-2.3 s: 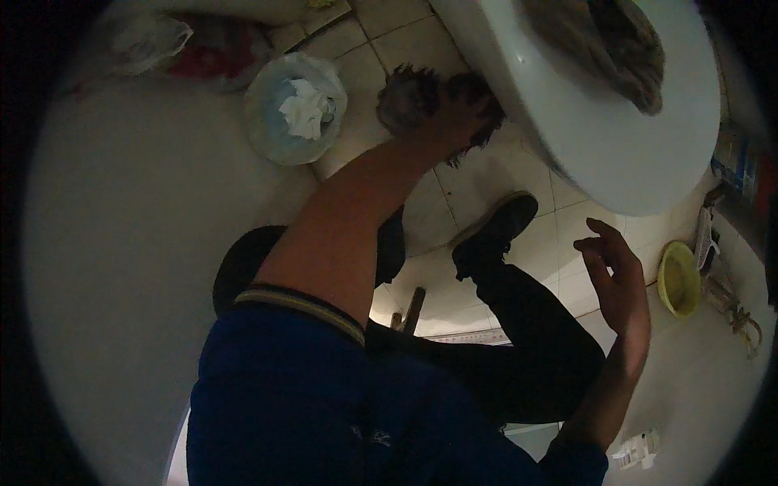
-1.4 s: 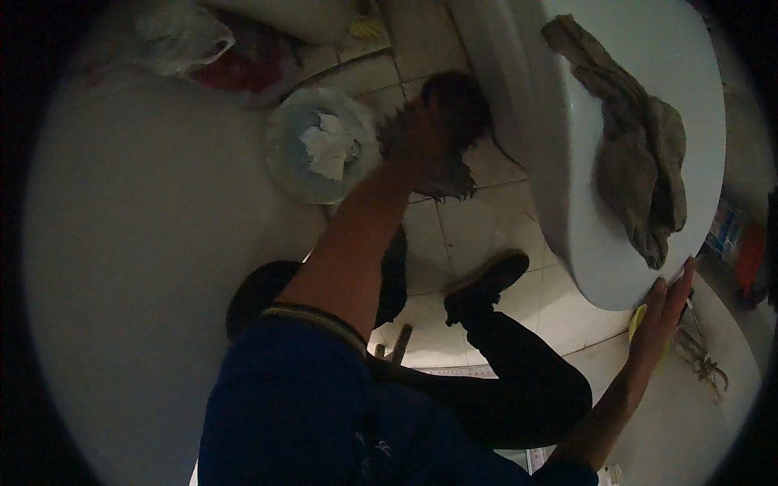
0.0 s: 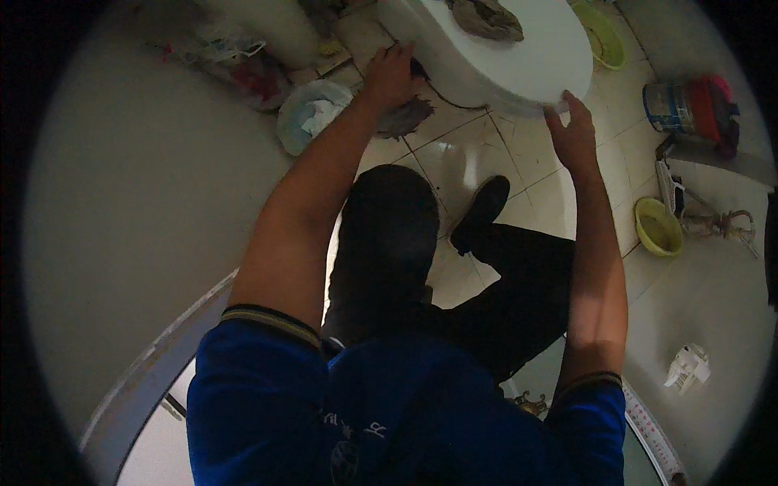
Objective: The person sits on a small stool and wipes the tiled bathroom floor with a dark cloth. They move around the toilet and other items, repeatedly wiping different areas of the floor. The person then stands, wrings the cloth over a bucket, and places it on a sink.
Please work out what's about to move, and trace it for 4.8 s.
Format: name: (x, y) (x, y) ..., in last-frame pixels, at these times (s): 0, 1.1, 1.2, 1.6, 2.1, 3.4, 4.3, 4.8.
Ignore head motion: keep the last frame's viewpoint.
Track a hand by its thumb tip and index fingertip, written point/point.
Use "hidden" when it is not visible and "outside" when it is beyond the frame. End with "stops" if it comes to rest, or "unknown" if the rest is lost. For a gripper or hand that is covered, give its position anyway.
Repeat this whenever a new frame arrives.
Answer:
dark maroon and grey frayed cloth: (405, 103) (396, 83) (392, 82) (388, 84) (392, 79) (387, 71) (386, 62) (399, 52)
left hand: (418, 77)/(409, 43) (418, 65)/(414, 60) (413, 54)/(410, 44) (418, 47)/(413, 44) (406, 37)/(399, 31) (378, 62)/(372, 61) (366, 53)/(364, 45) (385, 62)/(385, 45)
right hand: (546, 109)/(567, 93) (531, 95)/(546, 84) (529, 89)/(547, 71) (525, 104)/(544, 81) (529, 121)/(547, 90) (541, 125)/(544, 86) (544, 59)/(550, 30) (552, 43)/(557, 20)

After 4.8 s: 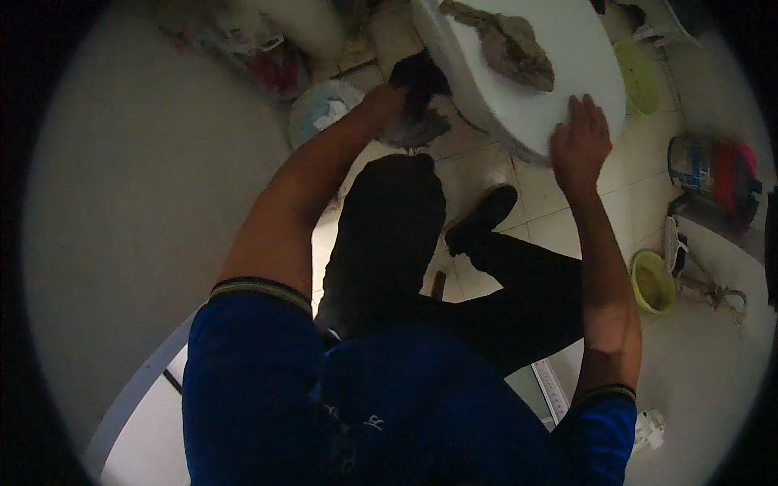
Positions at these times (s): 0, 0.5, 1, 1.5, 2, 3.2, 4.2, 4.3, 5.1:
dark maroon and grey frayed cloth: (417, 101) (425, 76) (432, 37) (427, 13) (427, 17) hidden hidden hidden hidden
left hand: (403, 111)/(405, 92) (419, 110)/(425, 90) (437, 65)/(436, 45) (434, 44)/(433, 23) (436, 62)/(434, 41) unknown
right hand: (562, 126)/(573, 99) (603, 119)/(611, 101) (605, 111)/(617, 101) (593, 115)/(621, 105) (600, 113)/(623, 106) (586, 116)/(623, 97) (587, 115)/(621, 99) (586, 116)/(621, 100) (610, 110)/(619, 98)

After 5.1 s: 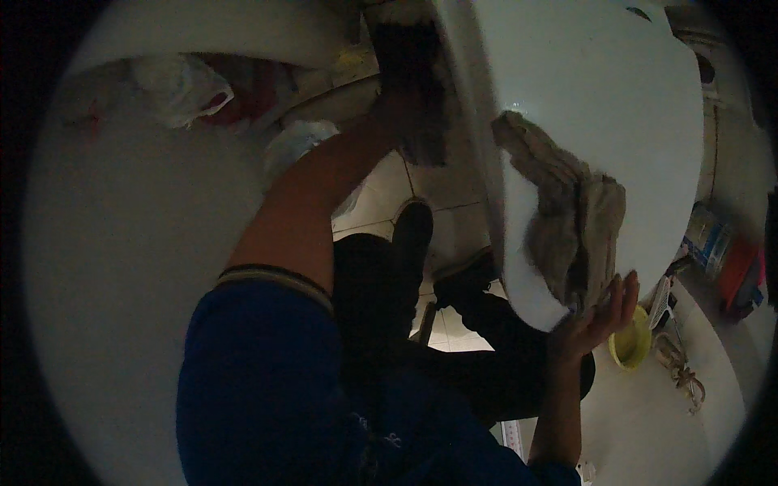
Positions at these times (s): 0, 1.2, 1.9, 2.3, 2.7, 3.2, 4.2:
dark maroon and grey frayed cloth: hidden (422, 136) (442, 100) (453, 166) (423, 186) stops
small bag-lined waste bin: (310, 164) (310, 164) (310, 164) (310, 164) (310, 164) (322, 185) (333, 308)
right hand: (595, 308)/(621, 277) (597, 311)/(623, 282) (605, 318)/(630, 291) (607, 307)/(631, 279) (606, 289)/(626, 265) (600, 280)/(622, 257) (608, 282)/(628, 259)

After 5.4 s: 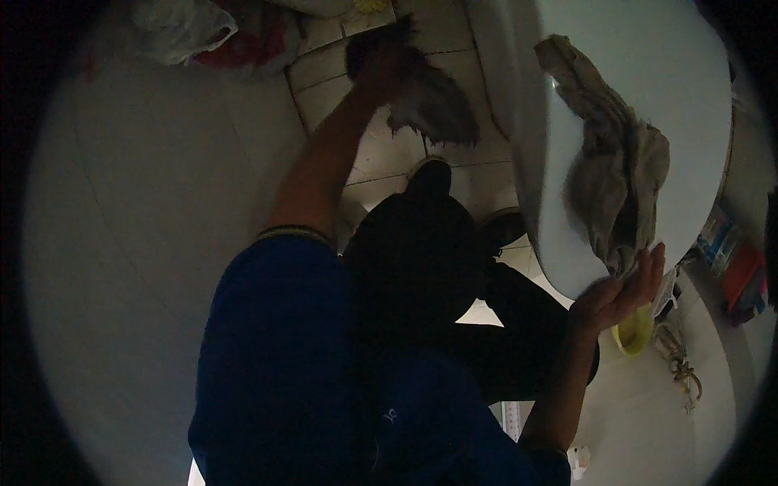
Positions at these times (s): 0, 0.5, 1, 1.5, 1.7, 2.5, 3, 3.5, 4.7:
dark maroon and grey frayed cloth: (411, 83) (348, 88) (417, 75) (371, 88) (363, 115) (372, 98) (413, 113) (407, 72) (422, 99)
left hand: (410, 68)/(408, 46) (336, 78)/(330, 65) (423, 61)/(419, 48) (351, 84)/(337, 64) (355, 117)/(332, 95) (376, 94)/(367, 75) (411, 129)/(411, 107) (402, 65)/(400, 51) (416, 116)/(418, 89)
right hand: (624, 278)/(647, 248) (622, 278)/(645, 247) (625, 274)/(648, 246) (622, 274)/(646, 245) (624, 271)/(645, 243) (625, 279)/(646, 248) (624, 270)/(646, 243) (620, 272)/(642, 246) (617, 260)/(641, 230)

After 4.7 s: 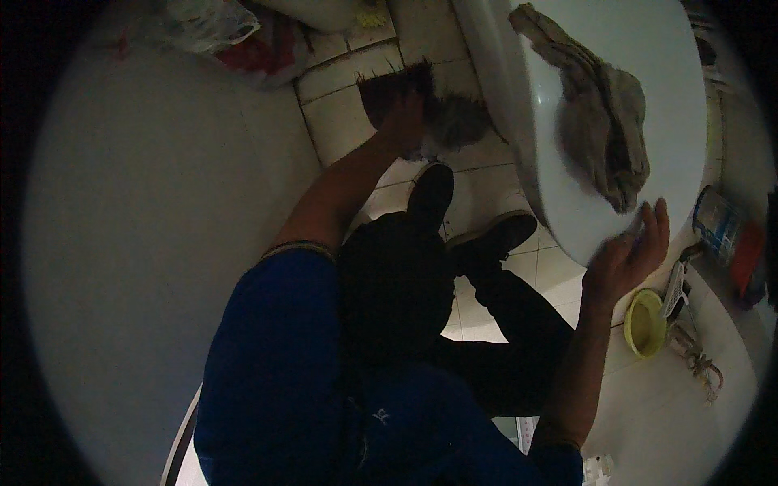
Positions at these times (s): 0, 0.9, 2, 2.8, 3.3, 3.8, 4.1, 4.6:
dark maroon and grey frayed cloth: (422, 109) (433, 129) (422, 119) (408, 120) (433, 111) (445, 180) (424, 118) (444, 175)
left hand: (416, 127)/(418, 101) (416, 162)/(409, 134) (434, 127)/(414, 94) (410, 163)/(416, 136) (429, 139)/(428, 111) (437, 178)/(445, 157) (425, 118)/(421, 88) (449, 180)/(463, 162)
right hand: (632, 235)/(651, 204) (635, 198)/(652, 180) (474, 279)/(471, 270) (452, 282)/(455, 274) stops

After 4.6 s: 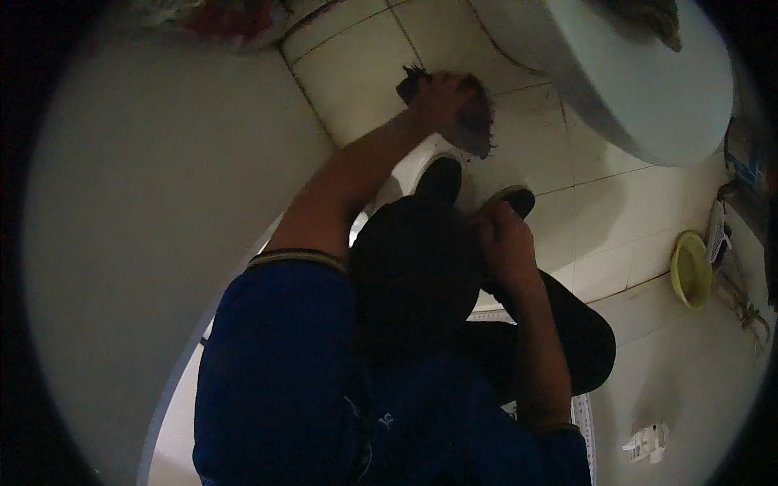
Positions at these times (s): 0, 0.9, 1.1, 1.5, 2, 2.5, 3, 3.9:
dark maroon and grey frayed cloth: (455, 107) (438, 115) (438, 115) (438, 115) (438, 115) (438, 115) (438, 115) (430, 97)
small bag-lined waste bin: (360, 222) (360, 222) (362, 242) (353, 104) (348, 53) (362, 58) (352, 62) (347, 58)
left hand: (460, 110)/(473, 87) (353, 190)/(359, 182) (358, 175)/(363, 165) (318, 89)/(316, 83) (317, 78)/(312, 71) (328, 69)/(329, 70) (351, 35)/(358, 40) (434, 98)/(414, 62)
right hand: (482, 219)/(485, 211) (494, 246)/(499, 231) (487, 253)/(495, 235) (477, 245)/(484, 232) (439, 234)/(445, 226) (407, 262)/(412, 255) (399, 276)/(409, 266) (499, 317)/(515, 298)

